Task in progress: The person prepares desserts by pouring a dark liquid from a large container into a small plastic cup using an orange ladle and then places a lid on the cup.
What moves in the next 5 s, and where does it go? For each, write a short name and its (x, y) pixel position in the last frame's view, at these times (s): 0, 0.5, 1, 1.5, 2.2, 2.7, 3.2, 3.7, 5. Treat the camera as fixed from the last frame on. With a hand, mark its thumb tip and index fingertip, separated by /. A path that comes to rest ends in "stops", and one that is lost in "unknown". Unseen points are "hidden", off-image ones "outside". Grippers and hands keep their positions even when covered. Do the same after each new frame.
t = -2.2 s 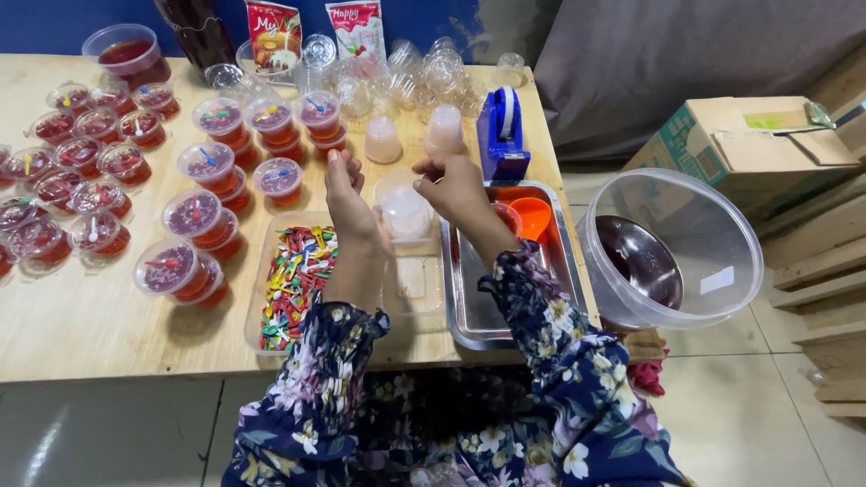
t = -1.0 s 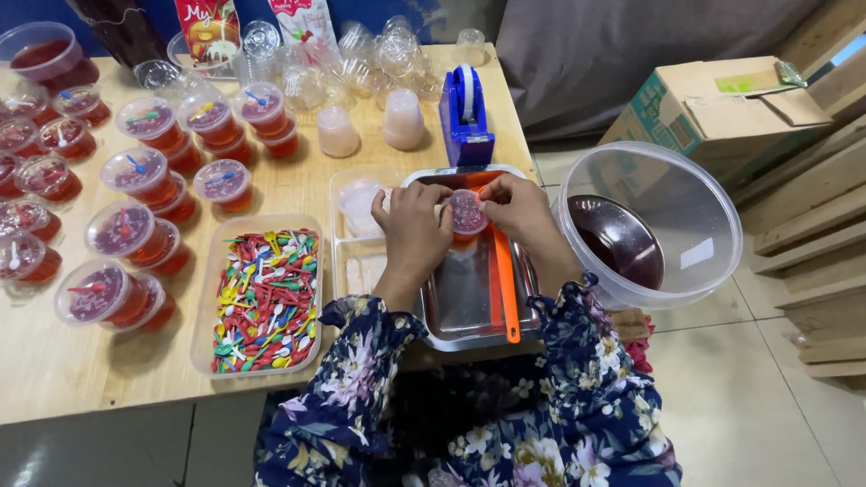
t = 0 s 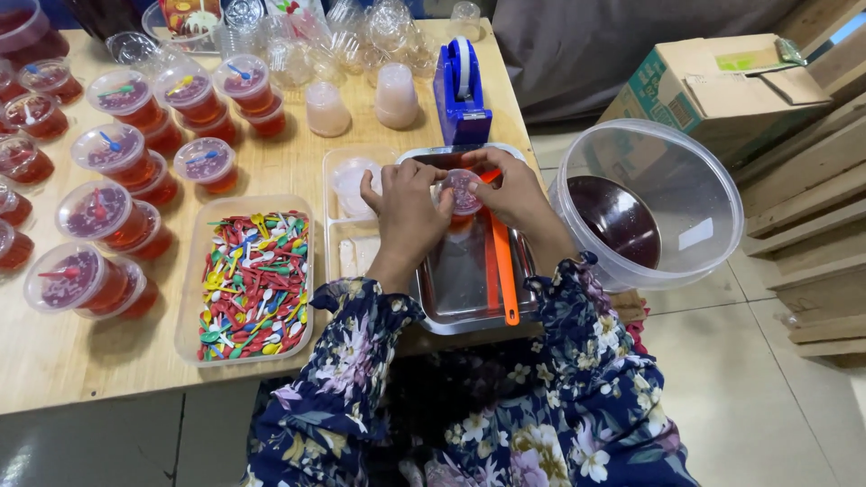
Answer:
small plastic cup of red dessert: (460, 204) (461, 205) (459, 203) (456, 206) (455, 204) (451, 206) (449, 203) (446, 202) (442, 200)
clear round cup lid: (460, 192) (461, 194) (458, 192) (456, 193) (453, 191) (450, 193) (447, 192) (445, 191) (440, 191)
left hand: (447, 190)/(443, 178) (448, 190)/(448, 177) (452, 196)/(443, 177) (443, 192)/(436, 177) (449, 200)/(431, 168) (432, 191)/(427, 181) (448, 202)/(433, 172) (431, 194)/(415, 167) (444, 196)/(415, 163)
right hand: (467, 186)/(462, 160) (461, 182)/(463, 170) (462, 180)/(460, 169) (461, 178)/(461, 167) (460, 185)/(463, 179) stops

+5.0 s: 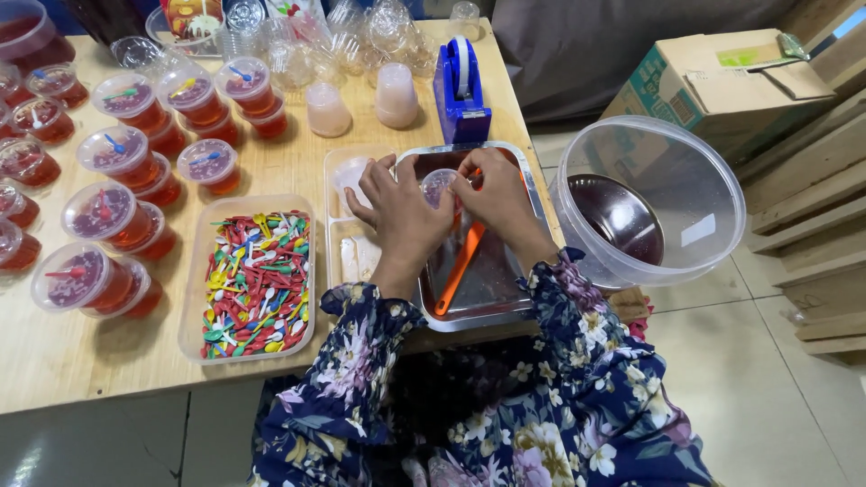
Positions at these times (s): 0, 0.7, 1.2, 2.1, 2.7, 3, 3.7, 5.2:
tiny red plastic spoon: hidden hidden hidden hidden hidden hidden (301, 233) (441, 191)
left hand: (444, 194)/(415, 162) (431, 194)/(408, 158) (439, 196)/(413, 161) (386, 156)/(382, 152) (156, 264)/(206, 238) (157, 266)/(196, 237) (284, 243)/(289, 229) (436, 102)/(434, 106)
right hand: (452, 179)/(460, 179) (449, 186)/(459, 184) (450, 184)/(454, 180) (456, 163)/(461, 160) (258, 276)/(261, 272) (245, 279)/(248, 285) (306, 229)/(299, 221) (492, 89)/(490, 85)

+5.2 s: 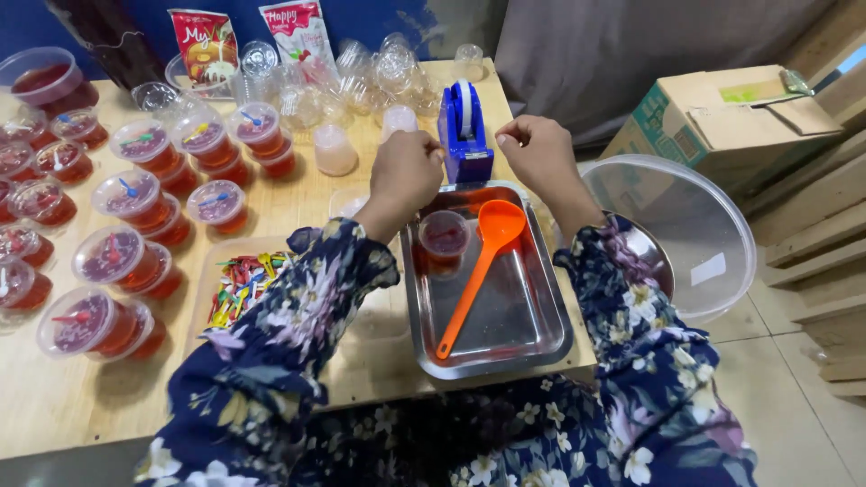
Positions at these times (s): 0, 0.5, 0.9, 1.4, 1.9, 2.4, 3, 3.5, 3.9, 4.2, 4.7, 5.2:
strip of clear tape: hidden (474, 146) (480, 152) (473, 167) (472, 164) (473, 174) (447, 218) (443, 233) stops
left hand: (443, 153)/(441, 155) (475, 146)/(454, 147) (479, 150)/(456, 157) (465, 173)/(467, 176) (460, 173)/(445, 175) (452, 177)/(452, 180) (437, 231)/(439, 225) (439, 258)/(444, 252) (439, 258)/(441, 253) (433, 252)/(446, 247) (432, 232)/(440, 232) (424, 230)/(437, 234)
right hand: (499, 141)/(496, 136) (474, 146)/(481, 152) (478, 152)/(485, 156) (481, 171)/(478, 174) (483, 172)/(475, 174) (484, 171)/(482, 168) (457, 218)/(456, 212) (445, 233)/(447, 227) (441, 237)/(443, 229) (442, 233)/(441, 213) (447, 230)/(443, 222) (450, 244)/(442, 224)

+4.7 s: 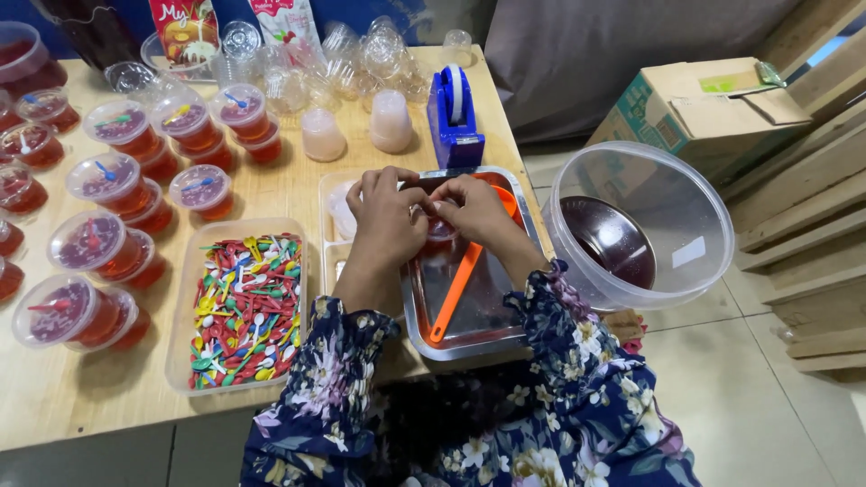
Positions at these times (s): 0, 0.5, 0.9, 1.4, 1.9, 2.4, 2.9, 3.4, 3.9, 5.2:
left hand: (417, 215)/(426, 215) (409, 212)/(423, 216) (413, 217)/(424, 216) (422, 234)/(432, 224) (432, 253)/(438, 237) (419, 210)/(422, 206) (424, 217)/(426, 213) (436, 228)/(427, 197) (437, 224)/(431, 215) (433, 233)/(419, 234)

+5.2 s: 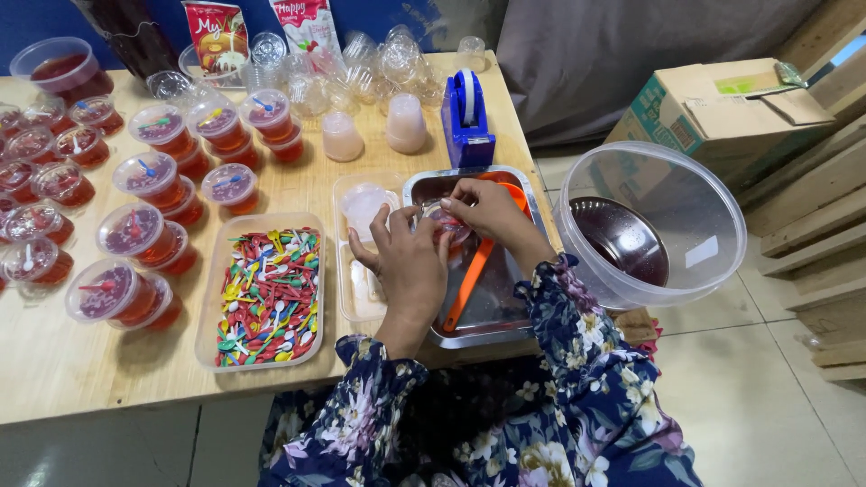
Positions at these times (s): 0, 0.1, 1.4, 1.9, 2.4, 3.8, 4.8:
small plastic cup of red dessert: (449, 231) (449, 231) (410, 164) (230, 168) stops
clear round cup lid: (447, 222) (447, 222) (410, 153) (225, 156) (217, 163) stops
tiny red plastic spoon: (448, 226) (447, 226) (413, 155) (228, 159) (221, 165) stops
left hand: (447, 233)/(434, 233) (446, 233)/(433, 233) (392, 187)/(382, 166) (209, 176)/(199, 161) (194, 171)/(196, 169) (303, 96)/(305, 105) (304, 80)/(303, 93)
right hand: (440, 208)/(445, 209) (443, 205)/(446, 207) (430, 141)/(432, 144) (255, 146)/(254, 153) (244, 155)/(247, 162) (365, 87)/(363, 103) (370, 87)/(362, 114)

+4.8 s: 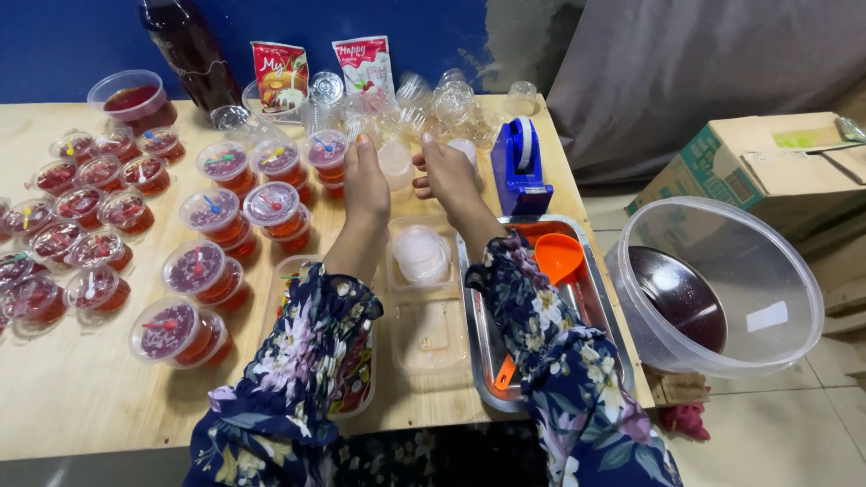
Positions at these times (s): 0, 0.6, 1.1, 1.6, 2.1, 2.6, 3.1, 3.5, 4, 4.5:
orange ladle: (548, 280) (548, 280) (548, 280) (548, 280) (548, 280) (548, 280) (541, 299) (648, 278) (668, 247) (653, 255)
empty translucent plastic cup: (395, 161) (396, 157) (397, 161) (395, 164) (398, 161) (506, 228) (494, 248) (502, 248) stops
left hand: (367, 131)/(359, 138) (396, 165)/(375, 149) (389, 156)/(378, 154) (385, 159)/(382, 156) (388, 153)/(383, 151) (518, 215)/(511, 220) (535, 269)/(476, 218) (537, 270)/(485, 218) (544, 275)/(496, 218) (544, 277)/(497, 221)
right hand: (427, 136)/(415, 160) (407, 157)/(417, 148) (399, 150)/(411, 154) (397, 151)/(408, 161) (403, 148)/(414, 158) (521, 245)/(537, 200) (532, 325)/(531, 327) (632, 282)/(638, 279) (663, 243)/(659, 246) (643, 261)/(648, 268)

